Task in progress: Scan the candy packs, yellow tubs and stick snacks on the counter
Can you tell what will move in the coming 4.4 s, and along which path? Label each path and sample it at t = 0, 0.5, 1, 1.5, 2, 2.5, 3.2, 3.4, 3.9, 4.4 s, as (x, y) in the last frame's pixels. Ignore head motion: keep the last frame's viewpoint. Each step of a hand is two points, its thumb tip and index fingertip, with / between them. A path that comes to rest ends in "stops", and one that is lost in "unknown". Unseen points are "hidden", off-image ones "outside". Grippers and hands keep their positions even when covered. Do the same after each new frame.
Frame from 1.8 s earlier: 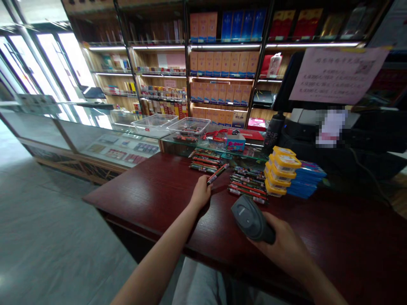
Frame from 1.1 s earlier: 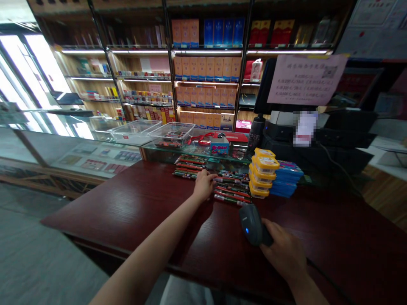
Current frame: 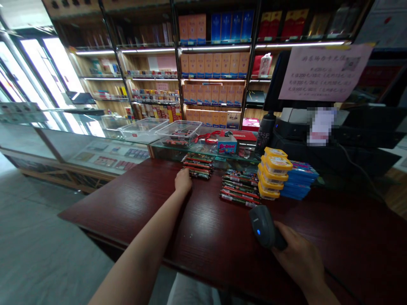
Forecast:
gray handheld barcode scanner: (265, 228) (265, 227) (254, 228) (244, 229) (254, 234) (258, 231) stops
dark green wrapped stick snack: (198, 176) (202, 175) (210, 182) (209, 183) (209, 184) (229, 183) (240, 183) hidden hidden hidden
left hand: (190, 177)/(192, 171) (194, 179)/(196, 178) (201, 192)/(202, 189) (201, 192)/(201, 189) (201, 192)/(202, 188) (219, 185)/(221, 181) (231, 185)/(229, 173) (218, 181)/(217, 172) (189, 175)/(193, 172) (189, 181)/(190, 178)
right hand: (277, 238)/(270, 225) (277, 238)/(271, 225) (257, 243)/(253, 229) (238, 248)/(237, 231) (269, 247)/(259, 230) (272, 242)/(264, 227) (273, 243)/(264, 227) stops

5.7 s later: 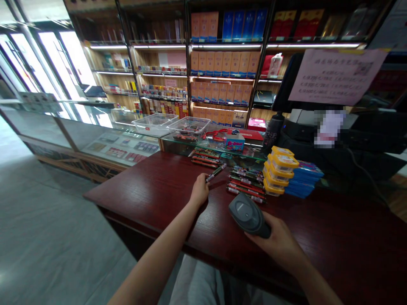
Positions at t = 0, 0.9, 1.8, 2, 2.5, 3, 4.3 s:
gray handheld barcode scanner: (248, 215) (264, 223) (265, 221) (265, 224) (266, 227) (266, 226) (251, 211)
dark green wrapped stick snack: (216, 173) (246, 181) (248, 187) (247, 186) hidden hidden hidden
dark green wrapped stick snack: hidden hidden hidden hidden (205, 163) (207, 163) (215, 172)
left hand: (207, 184)/(210, 178) (235, 183)/(240, 179) (240, 197)/(236, 175) (237, 192)/(232, 173) (198, 163)/(201, 159) (200, 162)/(200, 162) (208, 180)/(207, 178)
right hand: (249, 231)/(245, 219) (277, 234)/(269, 219) (278, 233)/(270, 219) (279, 234)/(270, 219) (279, 236)/(270, 222) (278, 236)/(269, 221) (247, 225)/(246, 213)

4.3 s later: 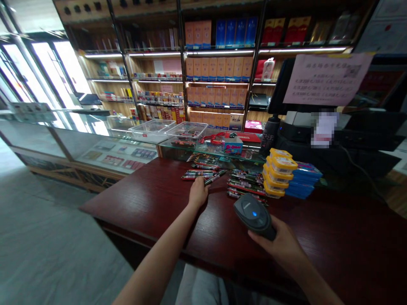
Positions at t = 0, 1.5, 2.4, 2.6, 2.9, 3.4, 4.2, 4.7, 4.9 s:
gray handheld barcode scanner: (254, 216) (265, 225) (268, 225) (267, 225) (267, 225) (259, 213) (253, 212) (263, 220) (265, 220)
dark green wrapped stick snack: (215, 177) (248, 167) hidden hidden hidden hidden hidden hidden hidden
dark green wrapped stick snack: (193, 175) (193, 175) (193, 175) (200, 172) (200, 174) (220, 169) (220, 171) (234, 167) (242, 166)
left hand: (208, 185)/(207, 183) (240, 167)/(242, 165) (197, 177)/(200, 173) (188, 181)/(189, 175) (187, 181)/(190, 180) (210, 181)/(212, 178) (211, 181)/(212, 178) (220, 172)/(222, 169) (229, 167)/(230, 165)
right hand: (250, 231)/(248, 218) (277, 234)/(271, 219) (280, 236)/(273, 221) (280, 235)/(273, 221) (280, 236)/(272, 222) (259, 226)/(256, 213) (253, 226)/(250, 215) (275, 229)/(268, 217) (278, 228)/(270, 216)

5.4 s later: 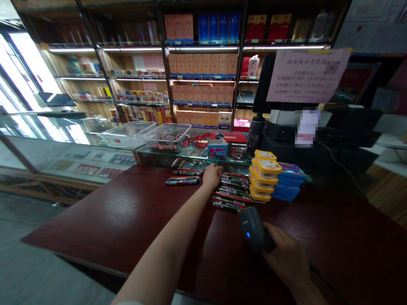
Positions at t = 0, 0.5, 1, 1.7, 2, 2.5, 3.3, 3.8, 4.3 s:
gray handheld barcode scanner: (254, 230) (255, 232) (256, 231) (245, 230) (230, 227) (232, 229) (247, 233) (250, 230) (251, 231)
red wrapped stick snack: (182, 182) (186, 186) (181, 190) (193, 185) (194, 188) (194, 188) (219, 185) (233, 180) hidden
red wrapped stick snack: (188, 173) (188, 173) (188, 173) (188, 173) (188, 173) (188, 173) (188, 173) (188, 173) (176, 183)
left hand: (219, 172)/(223, 168) (184, 184)/(187, 179) (175, 189)/(177, 187) (192, 193)/(193, 186) (193, 194)/(195, 189) (193, 194)/(194, 188) (211, 187)/(214, 183) (224, 186)/(227, 178) (201, 182)/(203, 177)
right hand: (267, 241)/(260, 227) (267, 242)/(261, 230) (265, 241)/(261, 228) (244, 246)/(243, 228) (226, 246)/(226, 231) (227, 246)/(226, 231) (262, 244)/(254, 228) (263, 242)/(256, 227) (262, 242)/(257, 228)

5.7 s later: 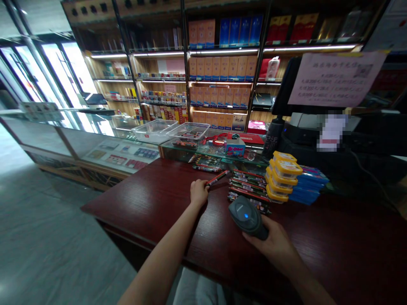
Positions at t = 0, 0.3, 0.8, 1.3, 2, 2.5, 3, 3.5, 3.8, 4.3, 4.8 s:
gray handheld barcode scanner: (247, 218) (247, 218) (257, 226) (263, 227) (267, 224) (267, 226) (266, 226) (265, 224) (254, 219) (249, 215) (242, 225)
red wrapped stick snack: (217, 178) (216, 178) (218, 175) (239, 172) (249, 173) hidden hidden hidden hidden hidden hidden
red wrapped stick snack: hidden hidden hidden hidden (208, 169) (208, 169) (208, 171) (219, 178) stops
left hand: (208, 187)/(209, 183) (208, 186)/(210, 184) (207, 184)/(210, 179) (226, 174)/(230, 171) (235, 174)/(238, 166) (203, 174)/(203, 167) (199, 173)/(201, 171) (209, 184)/(211, 179) (212, 185)/(215, 182) stops
right hand: (244, 231)/(243, 220) (244, 231)/(242, 219) (271, 236)/(263, 222) (276, 238)/(268, 222) (280, 236)/(272, 220) (279, 238)/(271, 222) (277, 237)/(270, 222) (276, 236)/(268, 221) (253, 232)/(251, 220) (245, 229)/(243, 217) (253, 237)/(247, 226)

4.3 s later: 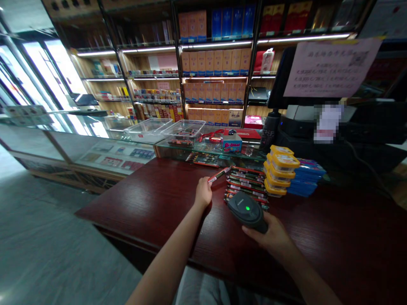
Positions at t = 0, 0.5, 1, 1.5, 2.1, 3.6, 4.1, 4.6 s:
gray handheld barcode scanner: (247, 212) (240, 222) (244, 223) (248, 222) (250, 222) (250, 219) (246, 217) (246, 217)
red wrapped stick snack: (219, 175) (219, 174) (227, 173) (246, 168) hidden hidden hidden hidden
dark green wrapped stick snack: hidden hidden (206, 162) (206, 162) (209, 164) (212, 174) stops
left hand: (210, 183)/(212, 180) (208, 183)/(212, 180) (217, 178)/(221, 175) (232, 172)/(235, 167) (208, 173)/(209, 169) (204, 185)/(206, 179) stops
right hand: (243, 226)/(241, 214) (252, 233)/(246, 222) (258, 234)/(250, 223) (263, 233)/(254, 218) (263, 231)/(255, 220) (260, 230)/(255, 218) (242, 234)/(241, 222) (245, 232)/(243, 218)

